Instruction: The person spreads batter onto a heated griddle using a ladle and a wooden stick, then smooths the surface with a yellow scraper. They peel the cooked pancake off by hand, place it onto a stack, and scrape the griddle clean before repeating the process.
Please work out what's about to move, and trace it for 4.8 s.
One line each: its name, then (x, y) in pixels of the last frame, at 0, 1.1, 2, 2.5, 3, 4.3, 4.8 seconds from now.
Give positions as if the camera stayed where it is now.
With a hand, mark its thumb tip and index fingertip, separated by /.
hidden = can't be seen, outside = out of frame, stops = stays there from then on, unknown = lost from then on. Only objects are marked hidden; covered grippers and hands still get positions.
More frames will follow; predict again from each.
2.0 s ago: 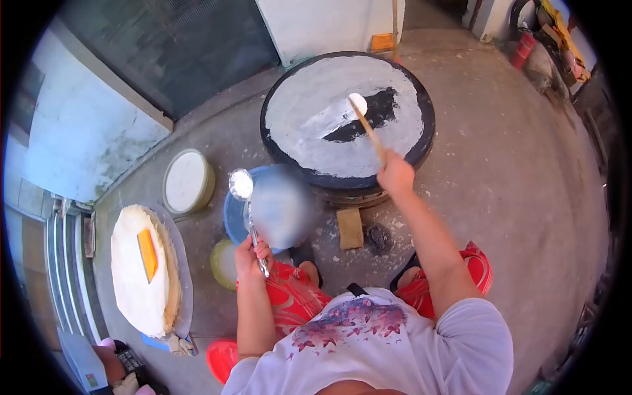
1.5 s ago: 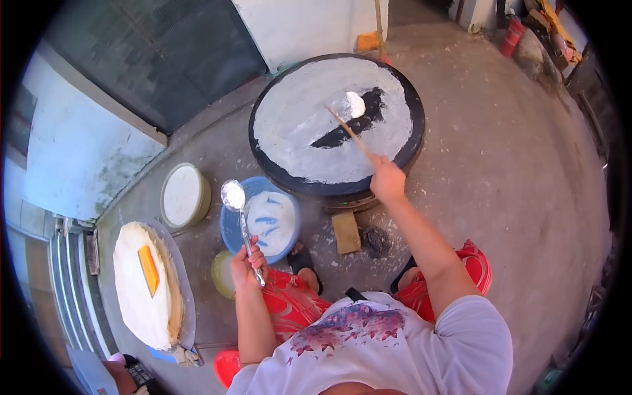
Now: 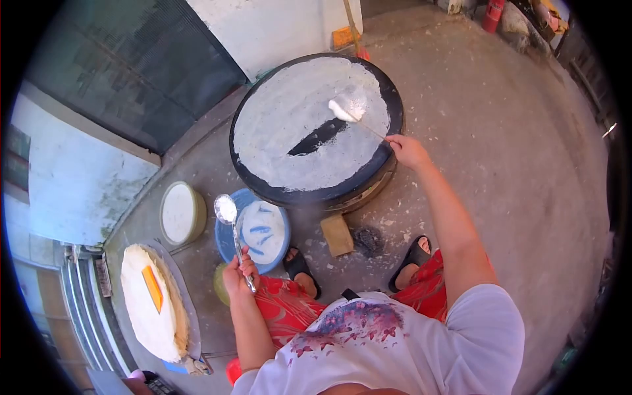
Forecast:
wooden spreading stick: (369, 129) (344, 166) (322, 179) (350, 154) (311, 193) (367, 152) (365, 152)
metal ladle: (234, 233) (234, 225) (277, 176) (244, 186) (210, 242) (252, 251) (252, 251)
left hand: (234, 255)/(244, 247) (233, 261)/(246, 255) (278, 213)/(281, 217) (232, 224)/(245, 214) (203, 267)/(214, 264) (236, 214)/(246, 205) (233, 216)/(243, 207)
right hand: (394, 142)/(390, 136) (368, 187)/(364, 181) (338, 207)/(336, 198) (352, 183)/(352, 174) (333, 223)/(333, 210) (387, 191)/(387, 180) (388, 193)/(387, 183)

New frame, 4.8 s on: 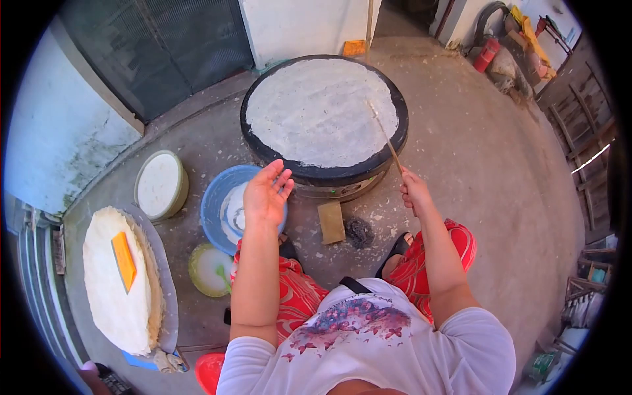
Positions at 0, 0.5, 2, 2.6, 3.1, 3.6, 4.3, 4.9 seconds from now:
wooden spreading stick: (386, 138) (353, 149) (222, 256) (229, 248) (219, 255) (248, 208) (268, 206) (268, 206)
yellow scraper: (123, 261) (123, 261) (123, 261) (123, 261) (123, 261) (123, 261) (123, 256) (116, 237)
green plastic spoon: (223, 274) (223, 274) (214, 276) (214, 279) (224, 275) (216, 278) (226, 287) (226, 287)
left hand: (272, 167)/(279, 162) (204, 182)/(211, 172) (225, 290)/(230, 292) (223, 295)/(226, 298) (235, 297)/(241, 297) (230, 289)/(226, 291) (131, 279)/(127, 273) (112, 268)/(112, 267)
right hand: (403, 174)/(399, 168) (385, 187)/(381, 175) (238, 245)/(234, 245) (245, 237)/(235, 240) (233, 245)/(230, 247) (279, 222)/(271, 214) (327, 244)/(323, 234) (312, 238)/(313, 227)

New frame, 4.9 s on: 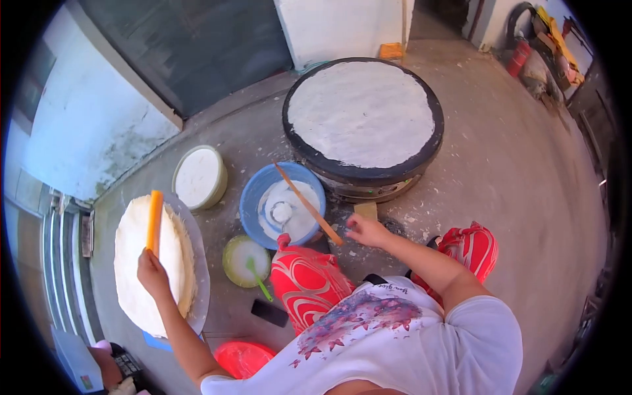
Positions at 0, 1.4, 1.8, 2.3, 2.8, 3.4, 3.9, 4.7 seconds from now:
yellow scraper: (155, 223) (440, 100) (417, 82) (438, 90) (439, 102) (444, 111) (398, 218) (402, 202)
left hand: (149, 252)/(149, 251) (311, 237)/(296, 221) (325, 218)/(308, 206) (324, 217)/(309, 207) (327, 218)/(314, 207) (325, 227)/(313, 213) (366, 209)/(364, 194) (308, 216)/(315, 210)
right hand: (348, 235)/(349, 225) (443, 97)/(449, 97) (420, 78)/(427, 79) (443, 86)/(450, 83) (445, 98)/(451, 94) (453, 111)/(459, 105) (435, 211)/(430, 188) (432, 209)/(431, 184)

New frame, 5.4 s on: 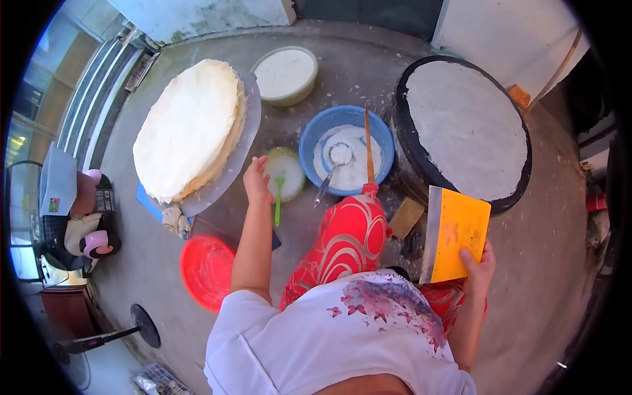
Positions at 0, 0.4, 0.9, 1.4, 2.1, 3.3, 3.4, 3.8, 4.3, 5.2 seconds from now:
yellow scraper: (455, 236) (509, 212) (530, 182) (531, 130) (468, 55) (533, 197) (528, 207) (447, 214) (445, 192) (444, 150)
left hand: (255, 159)/(265, 158) (312, 187)/(317, 181) (358, 203)/(357, 187) (395, 178)/(389, 162) (388, 167)/(378, 153) (355, 210)/(354, 195) (353, 212)/(353, 196) (355, 216)/(356, 200) (360, 219)/(362, 203) (441, 128)/(442, 127)
right hand: (464, 249)/(472, 236) (514, 217)/(523, 214) (535, 185)/(547, 188) (540, 136)/(548, 132) (480, 59)/(476, 46) (534, 200)/(540, 203) (529, 208)/(534, 213) (449, 226)/(462, 223) (452, 213)/(453, 201) (449, 172)/(451, 160)

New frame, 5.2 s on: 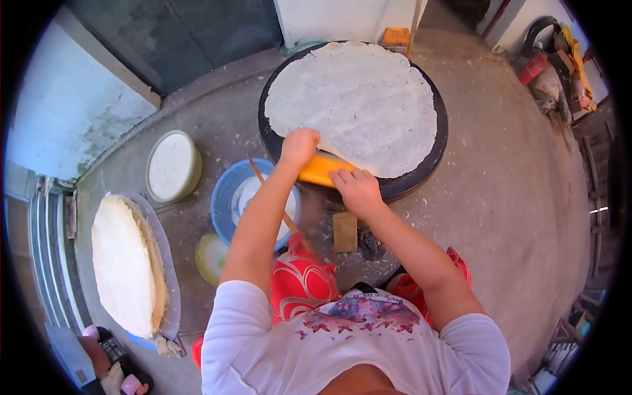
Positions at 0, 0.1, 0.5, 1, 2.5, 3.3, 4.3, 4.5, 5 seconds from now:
yellow scraper: (324, 170) (324, 161) (314, 148) (342, 229) (368, 229) (225, 125) (184, 284) (206, 253) (213, 191)
large thin pancake: (352, 108) (351, 104) (356, 95) (353, 108) (342, 136) (149, 197) (115, 280) (124, 271) (123, 268)
left hand: (315, 141)/(316, 139) (316, 131)/(317, 130) (328, 97)/(328, 98) (311, 149)/(320, 137) (280, 177)/(276, 175) (40, 251)/(36, 253) (137, 334)/(130, 326) (144, 330)/(140, 323) (152, 321)/(143, 314)
right hand: (342, 187)/(336, 175) (334, 181)/(330, 169) (330, 160)/(328, 153) (372, 240)/(362, 224) (398, 236)/(390, 219) (163, 93)/(153, 44) (143, 269)/(127, 265) (165, 234)/(149, 221) (210, 192)/(209, 199)

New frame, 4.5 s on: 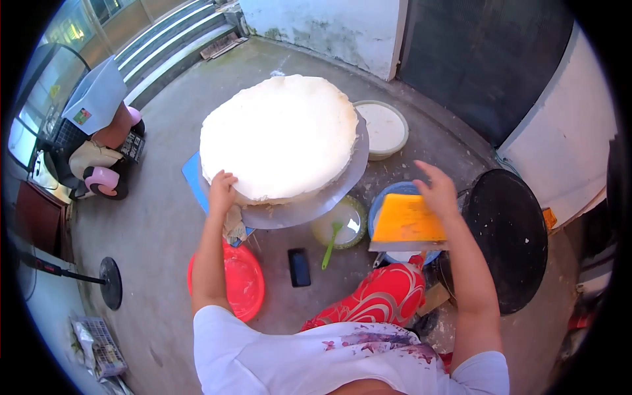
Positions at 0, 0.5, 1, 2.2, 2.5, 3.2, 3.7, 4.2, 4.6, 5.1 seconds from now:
wooden spreading stick: (422, 256) (422, 256) (422, 256) (422, 256) (422, 256) (422, 256) (427, 241) (524, 276) (511, 284) (530, 286)
yellow scraper: (409, 223) (443, 196) (305, 148) (293, 159) stops
left hand: (229, 187)/(234, 179) (286, 203)/(285, 187) (285, 169)/(285, 168) (436, 248)/(436, 232) (441, 259)/(440, 243) (418, 280)/(422, 261) (415, 283)/(423, 264) (414, 283)/(419, 267) stops
right hand: (417, 183)/(419, 163) (459, 200)/(446, 199) (430, 227)/(426, 220) (424, 380)/(419, 379) (431, 370)/(427, 367) (498, 336)/(496, 330) (410, 275)/(414, 274) (507, 305)/(515, 298) (493, 323)/(502, 314) (522, 320)/(524, 316)

